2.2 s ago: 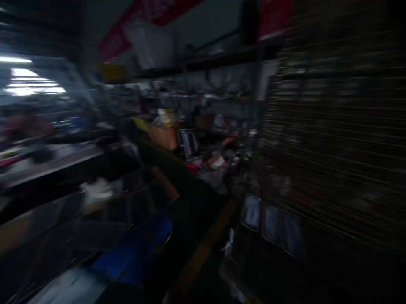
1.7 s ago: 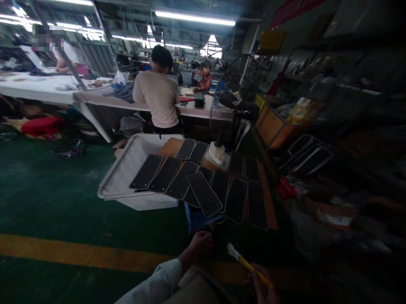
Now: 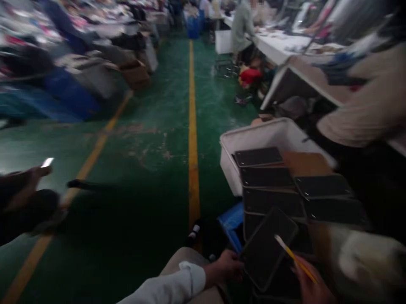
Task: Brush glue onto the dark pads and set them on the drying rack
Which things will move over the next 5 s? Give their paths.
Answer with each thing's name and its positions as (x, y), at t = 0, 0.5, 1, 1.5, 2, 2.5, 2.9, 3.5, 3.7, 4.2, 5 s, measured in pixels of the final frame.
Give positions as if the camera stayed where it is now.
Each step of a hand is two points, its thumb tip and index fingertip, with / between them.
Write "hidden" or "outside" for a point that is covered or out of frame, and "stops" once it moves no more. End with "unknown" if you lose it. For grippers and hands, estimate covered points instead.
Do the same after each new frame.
yellow-handled glue brush: (294, 258) (312, 245) (287, 264) (297, 257) (271, 274) (278, 278) (299, 247) (265, 280) (294, 241) (262, 269) (281, 229)
right hand: (288, 253)/(287, 245) (313, 252)/(308, 243) (289, 273)/(283, 262) (299, 269)/(294, 259) (276, 290)/(269, 277) (280, 293)/(274, 281) (300, 257)/(296, 248) (272, 289)/(265, 280) (297, 249)/(292, 242) (266, 279)/(259, 270) (281, 237)/(279, 231)

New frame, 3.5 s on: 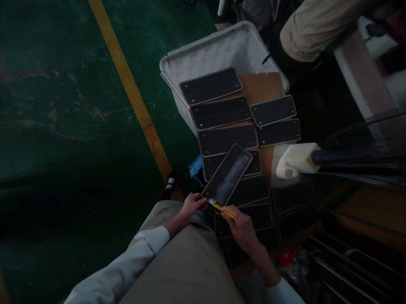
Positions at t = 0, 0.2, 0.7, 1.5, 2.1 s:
yellow-handled glue brush: (221, 209) (246, 170) (219, 201) (236, 163) (230, 185)
right hand: (226, 213)/(221, 209) (247, 176)/(244, 171) (221, 208)/(216, 203) (235, 170)/(234, 165) (235, 185)/(232, 184)

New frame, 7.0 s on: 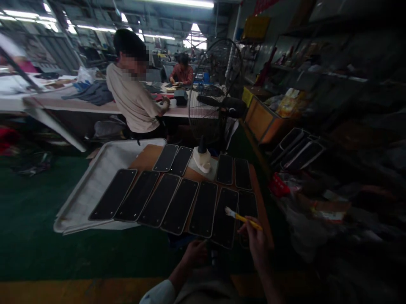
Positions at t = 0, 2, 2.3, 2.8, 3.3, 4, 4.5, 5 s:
yellow-handled glue brush: (243, 219) (213, 162) (215, 166) (214, 166) (217, 163) (212, 167) (241, 173) (257, 162)
right hand: (247, 222)/(245, 220) (214, 161)/(214, 161) (217, 163)/(218, 165) (218, 165)/(217, 166) (219, 162)/(220, 163) (210, 170)/(209, 169) (244, 173)/(243, 173) (258, 162)/(257, 163)

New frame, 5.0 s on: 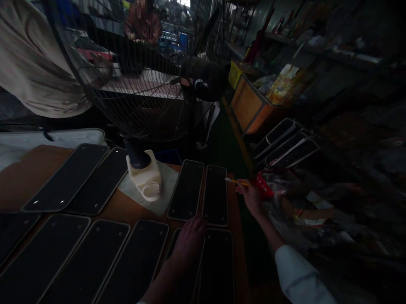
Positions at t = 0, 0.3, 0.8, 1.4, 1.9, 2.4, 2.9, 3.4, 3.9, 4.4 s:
yellow-handled glue brush: (237, 182) (232, 171) (230, 175) (228, 169) (230, 202) (229, 191) (220, 172) (222, 225) (216, 177) (216, 217)
left hand: (201, 234)/(208, 223) (206, 228)/(210, 218) (207, 225)/(210, 217) (206, 225)/(209, 217) (206, 225)/(209, 217) stops
right hand: (239, 183)/(236, 181) (231, 173)/(229, 172) (230, 178)/(228, 177) (228, 170)/(226, 169) (232, 206)/(229, 204) (232, 193)/(229, 192) (220, 175)/(218, 173) (224, 228)/(220, 223) (215, 179)/(213, 177) (217, 222)/(213, 217)

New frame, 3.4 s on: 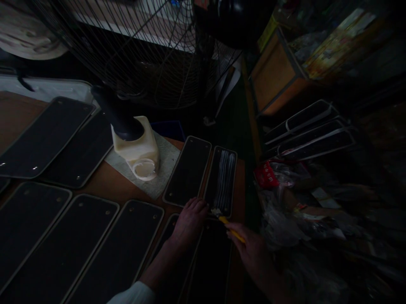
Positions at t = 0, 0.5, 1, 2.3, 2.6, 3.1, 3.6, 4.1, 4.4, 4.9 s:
yellow-handled glue brush: (228, 225) (226, 163) (222, 216) (195, 213) (200, 157) (187, 191) (192, 144) (177, 204) (177, 190) (232, 261)
left hand: (206, 217)/(211, 209) (202, 218)/(206, 211) (203, 218)/(206, 212) (176, 210)/(181, 201) (173, 210)/(179, 201) (169, 211)/(175, 202) (168, 212)/(174, 202) (167, 214)/(172, 205) (166, 216)/(172, 207) outside
right hand: (230, 230)/(226, 223) (225, 167)/(222, 164) (223, 222)/(218, 215) (195, 219)/(192, 213) (201, 161)/(198, 159) (188, 198)/(184, 193) (190, 146)/(190, 145) (178, 206)/(173, 201) (177, 198)/(175, 193) (233, 273)/(229, 261)

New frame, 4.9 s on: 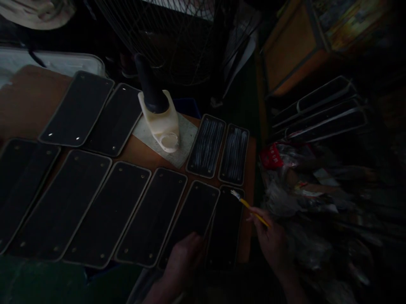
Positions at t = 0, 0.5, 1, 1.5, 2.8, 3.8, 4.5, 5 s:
yellow-handled glue brush: (251, 209) (249, 214) (242, 290) (249, 214) (231, 264) (226, 294) (208, 218) (197, 256)
left hand: (200, 247)/(204, 248) (211, 273)/(212, 277) (211, 271)/(211, 275) (212, 270)/(210, 277) (211, 272)/(210, 276) (212, 279)/(212, 277) (176, 280)/(179, 273) (176, 280)/(179, 275)
right hand: (252, 216)/(248, 209) (248, 224)/(246, 216) outside/(238, 293) (247, 223)/(245, 214) (232, 280)/(226, 270) outside/(222, 296) (205, 231)/(204, 222) (197, 273)/(196, 261)

